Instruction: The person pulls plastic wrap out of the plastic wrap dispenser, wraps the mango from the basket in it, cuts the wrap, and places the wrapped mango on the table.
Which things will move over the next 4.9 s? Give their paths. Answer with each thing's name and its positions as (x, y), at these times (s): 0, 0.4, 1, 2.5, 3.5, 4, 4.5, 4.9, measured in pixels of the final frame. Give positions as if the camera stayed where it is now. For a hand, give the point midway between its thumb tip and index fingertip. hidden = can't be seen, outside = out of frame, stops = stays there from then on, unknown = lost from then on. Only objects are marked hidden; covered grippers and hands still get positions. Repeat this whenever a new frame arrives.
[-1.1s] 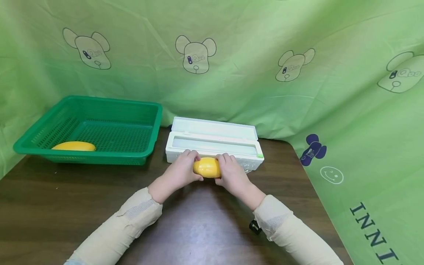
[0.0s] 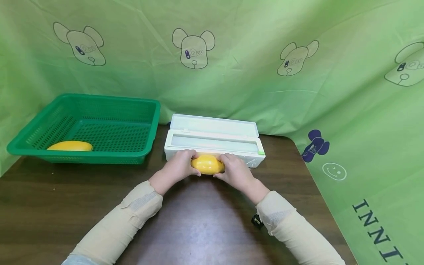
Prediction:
left hand: (203, 169) (203, 171) (202, 173) (205, 155) (206, 160) (205, 162) (205, 166) (204, 169)
right hand: (219, 169) (219, 170) (218, 171) (220, 165) (222, 160) (221, 163) (219, 167) (219, 169)

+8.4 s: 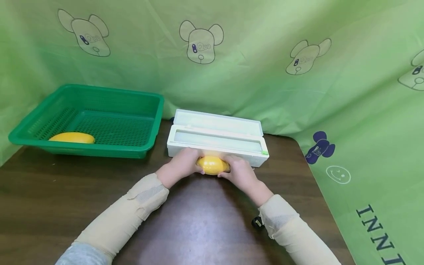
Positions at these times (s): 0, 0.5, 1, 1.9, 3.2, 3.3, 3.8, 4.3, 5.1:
yellow mango: (213, 165) (211, 166) (208, 168) (217, 176) stops
clear plastic wrap sheet: (213, 162) (213, 162) (213, 164) (219, 170) stops
green sliding cutter tab: (265, 152) (265, 152) (265, 152) (265, 152) (267, 154) (266, 153) (261, 152) (240, 151) (210, 146)
left hand: (208, 169) (207, 166) (205, 167) (216, 148) (268, 157) (268, 156) (263, 155) (240, 150) (207, 145)
right hand: (224, 168) (225, 168) (225, 170) (271, 150) (265, 153) stops

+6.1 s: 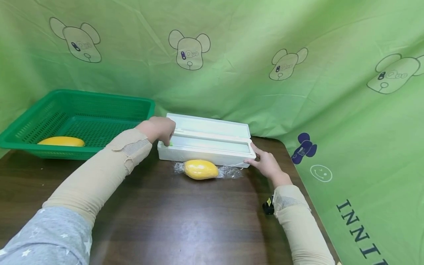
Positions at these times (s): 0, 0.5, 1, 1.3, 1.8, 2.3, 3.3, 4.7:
left hand: (168, 142) (168, 141) (164, 140) (164, 139) (188, 161) (201, 168) (203, 169) (198, 160)
right hand: (253, 152) (253, 152) (254, 152) (254, 152) (256, 154) (255, 171) (224, 165) (214, 176)

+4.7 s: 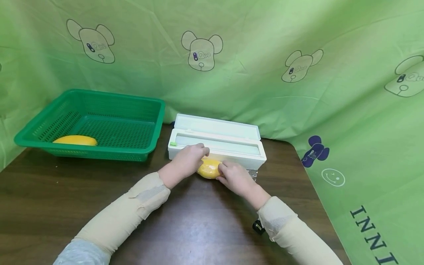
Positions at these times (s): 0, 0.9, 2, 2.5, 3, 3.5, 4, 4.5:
yellow mango: (211, 169) (211, 170) (212, 171) (213, 171) (221, 169) (216, 162) (211, 170) (211, 169)
clear plastic wrap sheet: (213, 167) (212, 168) (213, 170) (214, 170) (221, 168) (216, 162) (211, 169) (211, 169)
left hand: (208, 161) (202, 163) (207, 165) (210, 177) (221, 171) (215, 148) (211, 159) (213, 160)
right hand: (224, 178) (225, 174) (227, 177) (233, 167) (238, 158) (236, 152) (233, 162) (226, 148)

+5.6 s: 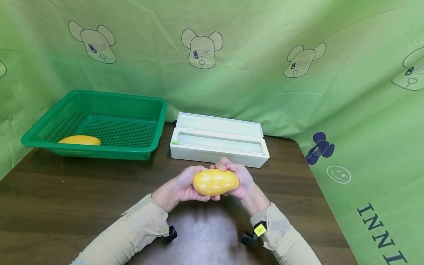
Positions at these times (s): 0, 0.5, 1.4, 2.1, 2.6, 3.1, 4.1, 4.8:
yellow mango: (216, 182) (216, 183) (212, 172) (207, 168) (207, 168) (208, 172) (210, 168) (211, 173)
clear plastic wrap sheet: (216, 181) (216, 182) (212, 172) (207, 168) (207, 168) (208, 171) (210, 168) (211, 172)
left hand: (220, 178) (225, 180) (214, 165) (206, 145) (194, 152) (194, 154) (202, 147) (215, 154)
right hand: (228, 167) (226, 156) (226, 156) (224, 152) (231, 157) (235, 161) stops

